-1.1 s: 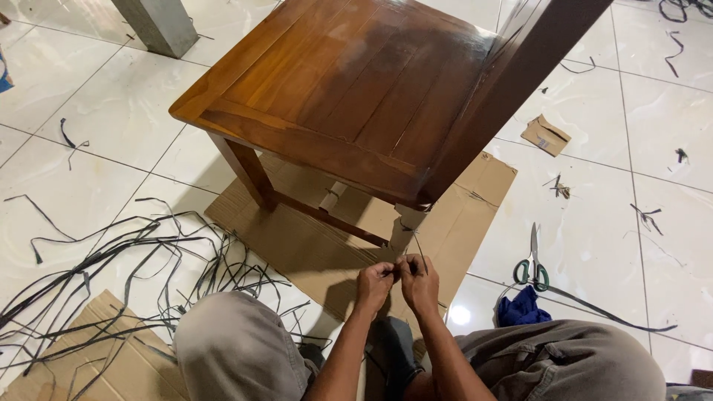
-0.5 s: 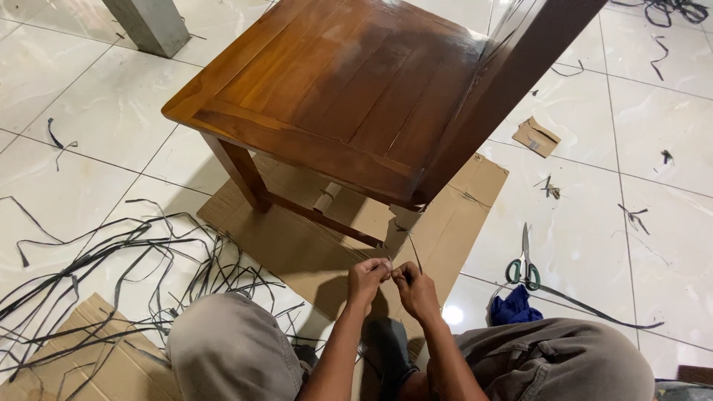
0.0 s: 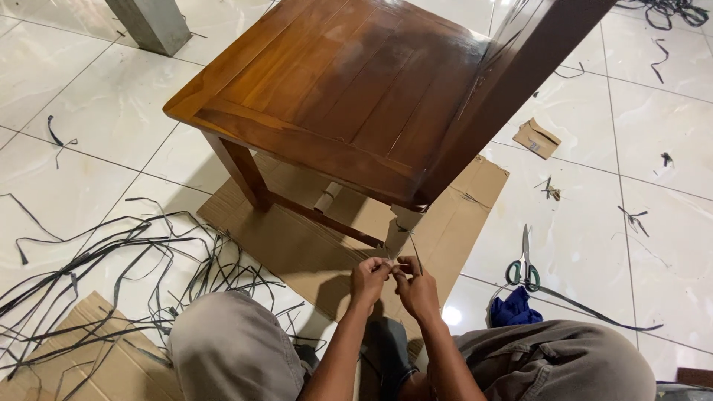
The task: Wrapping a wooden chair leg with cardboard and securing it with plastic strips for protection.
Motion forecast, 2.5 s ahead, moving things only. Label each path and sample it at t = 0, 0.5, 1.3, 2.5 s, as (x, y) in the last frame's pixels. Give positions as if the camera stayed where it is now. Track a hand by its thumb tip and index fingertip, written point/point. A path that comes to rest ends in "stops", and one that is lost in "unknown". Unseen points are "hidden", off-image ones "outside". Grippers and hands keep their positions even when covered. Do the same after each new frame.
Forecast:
right hand: (397, 272)/(400, 264) (400, 263)/(398, 261) (400, 258)/(398, 262) (402, 264)/(402, 262)

